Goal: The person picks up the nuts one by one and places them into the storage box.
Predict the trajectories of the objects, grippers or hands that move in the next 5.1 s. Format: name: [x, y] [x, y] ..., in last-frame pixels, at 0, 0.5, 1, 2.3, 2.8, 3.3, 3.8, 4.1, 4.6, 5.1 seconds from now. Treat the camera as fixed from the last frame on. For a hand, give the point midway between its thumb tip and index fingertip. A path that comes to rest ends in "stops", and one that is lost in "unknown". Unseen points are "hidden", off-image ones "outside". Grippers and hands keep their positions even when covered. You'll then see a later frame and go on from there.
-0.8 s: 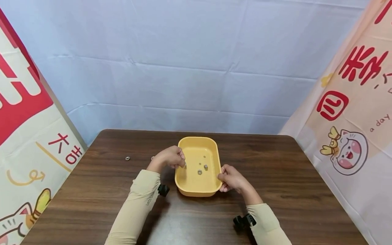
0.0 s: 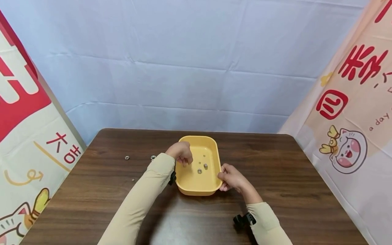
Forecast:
left hand: [194, 159] [195, 164] [196, 163] [202, 161] [195, 161] [184, 160] [177, 158] [172, 160] [161, 163] [155, 167]

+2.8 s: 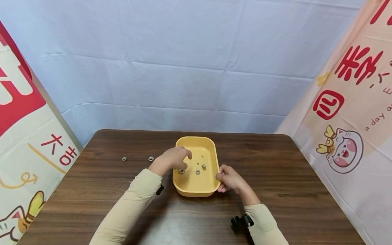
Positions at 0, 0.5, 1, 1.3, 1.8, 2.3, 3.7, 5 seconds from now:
left hand: [193, 162] [182, 161] [175, 159] [170, 160] [159, 164] [153, 169] [133, 182] [136, 184]

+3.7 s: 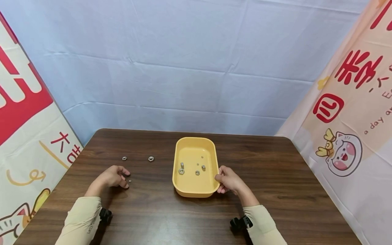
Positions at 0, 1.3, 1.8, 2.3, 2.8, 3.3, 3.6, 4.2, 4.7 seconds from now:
tiny silver hex nut: [130, 181] hidden hidden [134, 175] [137, 173] [149, 171] [156, 168] [166, 165] [173, 163]
left hand: [133, 182] [136, 183] [134, 182] [139, 175] [142, 174] [154, 171] [161, 168] [171, 165] [177, 164]

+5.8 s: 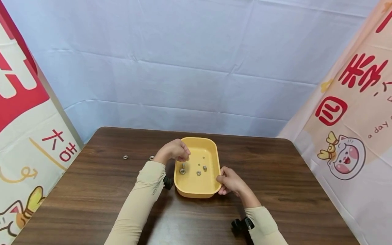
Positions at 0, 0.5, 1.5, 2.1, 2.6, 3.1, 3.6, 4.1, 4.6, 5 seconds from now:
left hand: [193, 158] [196, 159] [198, 162] [206, 162] [204, 165] [196, 165] [189, 163] [181, 163] [171, 163] [165, 164]

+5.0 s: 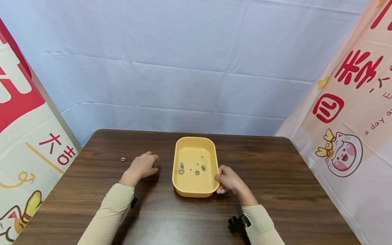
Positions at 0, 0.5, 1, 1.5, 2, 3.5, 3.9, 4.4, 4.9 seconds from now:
left hand: [163, 165] [159, 164] [156, 161] [155, 161] [155, 161] [157, 161] [156, 160] [156, 160] [157, 156]

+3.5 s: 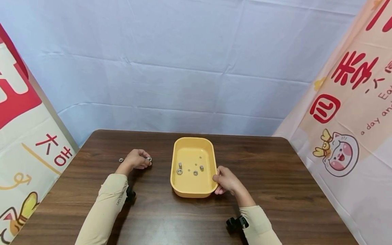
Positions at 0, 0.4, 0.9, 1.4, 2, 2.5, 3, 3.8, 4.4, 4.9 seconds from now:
medium silver hex nut: [149, 159] [149, 159] [148, 160] [149, 155] [150, 154] [158, 153] [167, 153] [176, 153] [182, 155] [185, 161]
left hand: [155, 161] [154, 161] [154, 161] [155, 156] [156, 154] [164, 154] [173, 154] [183, 155] [189, 157] [189, 159]

